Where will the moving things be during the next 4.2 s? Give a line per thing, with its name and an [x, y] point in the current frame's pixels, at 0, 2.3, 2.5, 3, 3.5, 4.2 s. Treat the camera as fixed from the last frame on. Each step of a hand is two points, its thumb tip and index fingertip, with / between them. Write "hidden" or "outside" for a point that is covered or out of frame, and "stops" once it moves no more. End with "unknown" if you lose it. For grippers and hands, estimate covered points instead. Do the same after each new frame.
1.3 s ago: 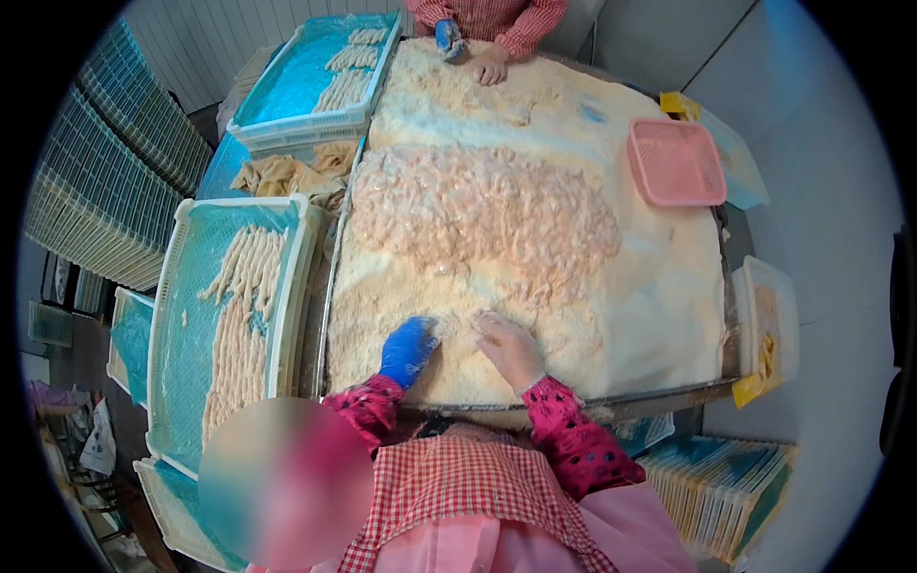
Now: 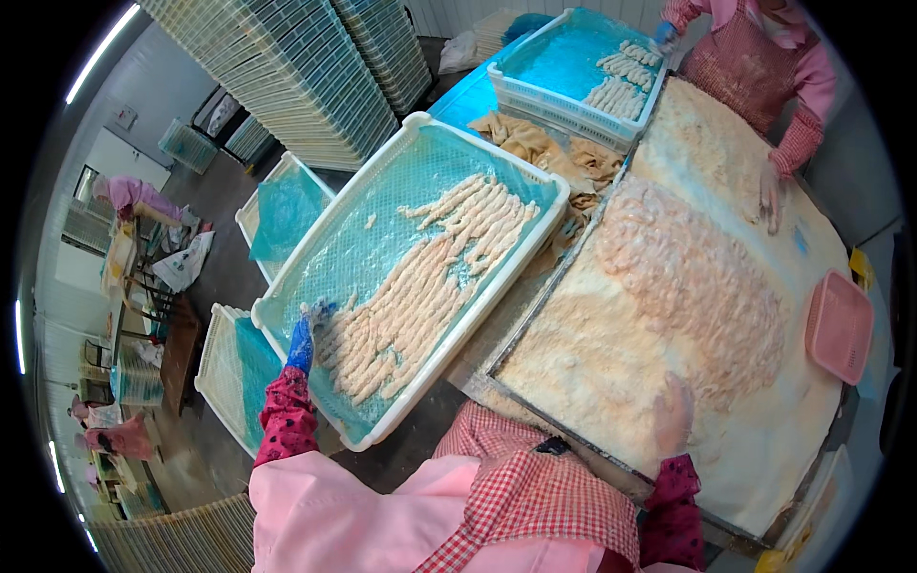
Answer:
breaded chicken strip: hidden [732, 398] [657, 392] [637, 388] [588, 341] [609, 375]
left hand: [306, 302]/[327, 300] [300, 293]/[309, 284] [335, 286]/[337, 270] [581, 381]/[599, 352] [583, 348]/[586, 334] [607, 354]/[614, 362]
right hand: [661, 400]/[670, 375] [721, 400]/[727, 397] [659, 411]/[666, 394] [639, 409]/[659, 392] [655, 391]/[665, 377] [656, 386]/[666, 365]

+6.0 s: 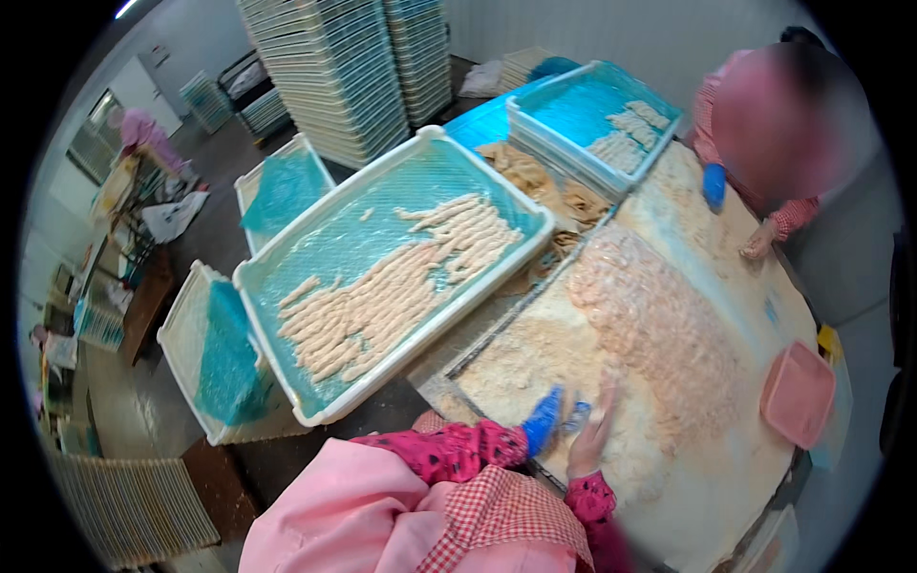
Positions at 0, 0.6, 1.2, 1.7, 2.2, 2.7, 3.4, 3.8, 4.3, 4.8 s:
breaded chicken strip: [567, 415] [388, 242] [406, 251] [406, 251] [406, 251] [406, 251] [406, 251] hidden hidden hidden
breaded chicken strip: hidden hidden hidden [593, 449] [586, 384] [568, 403] [574, 415] [600, 428] [571, 409] [443, 181]
left hand: [566, 395]/[584, 396] [360, 222]/[373, 225] [355, 245]/[361, 237] [554, 437]/[579, 424] [571, 380]/[579, 380] [544, 392]/[563, 385] [557, 399]/[575, 390] [577, 412]/[593, 393] [565, 391]/[589, 396] [436, 172]/[442, 176]
right hand: [594, 413]/[607, 386] [594, 419]/[615, 393] [525, 391]/[517, 374] [612, 460]/[621, 447] [615, 451]/[619, 434] [601, 468]/[606, 454] [585, 427]/[591, 410] [576, 422]/[586, 391] [582, 418]/[600, 387] [586, 437]/[604, 417]

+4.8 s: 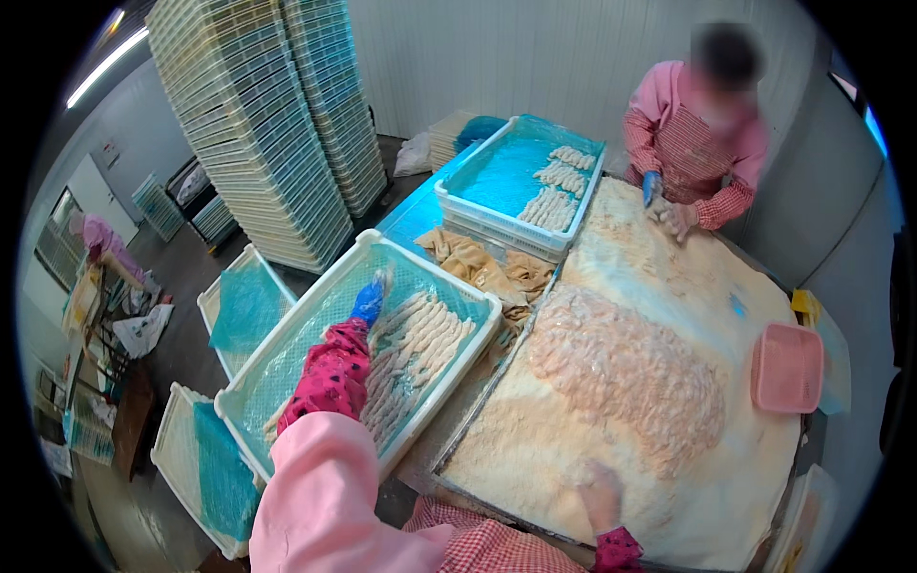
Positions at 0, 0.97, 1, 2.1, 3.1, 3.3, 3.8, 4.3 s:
breaded chicken strip: [385, 286] [407, 311] stops
breaded chicken strip: hidden [585, 490] [594, 490] [555, 453] [558, 478] [560, 479] [576, 493] [593, 492]
left hand: [378, 277]/[385, 278] [561, 494]/[585, 469] [569, 495]/[591, 473] [558, 442]/[566, 437] [567, 461]/[577, 462] [568, 464]/[577, 465] [580, 470]/[597, 474] [578, 470]/[603, 464]
right hand: [581, 486]/[592, 465] [610, 503]/[615, 483] [615, 503]/[622, 484] [617, 487]/[624, 469] [646, 508]/[651, 500] [652, 514]/[656, 501] [635, 493]/[637, 486] [584, 487]/[595, 457]

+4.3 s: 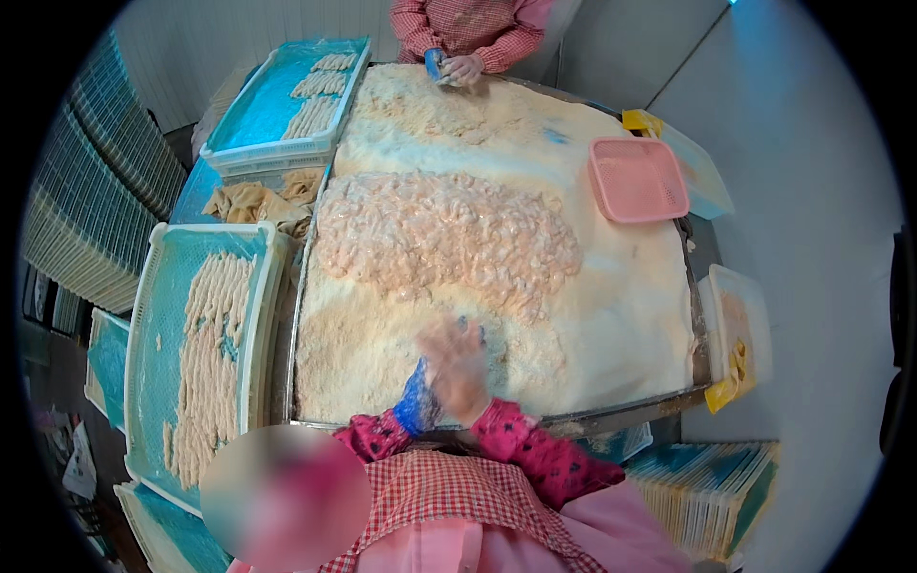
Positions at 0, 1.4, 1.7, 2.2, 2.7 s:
breaded chicken strip: [449, 370] [407, 361] [429, 361] stops
left hand: [427, 353]/[452, 336] [397, 339]/[421, 327] [444, 372]/[435, 320] [440, 362]/[441, 314] [445, 366]/[444, 325]
right hand: [427, 369]/[419, 333] [487, 352]/[481, 338] [427, 390]/[421, 346] [443, 398]/[455, 318] [437, 395]/[446, 331]

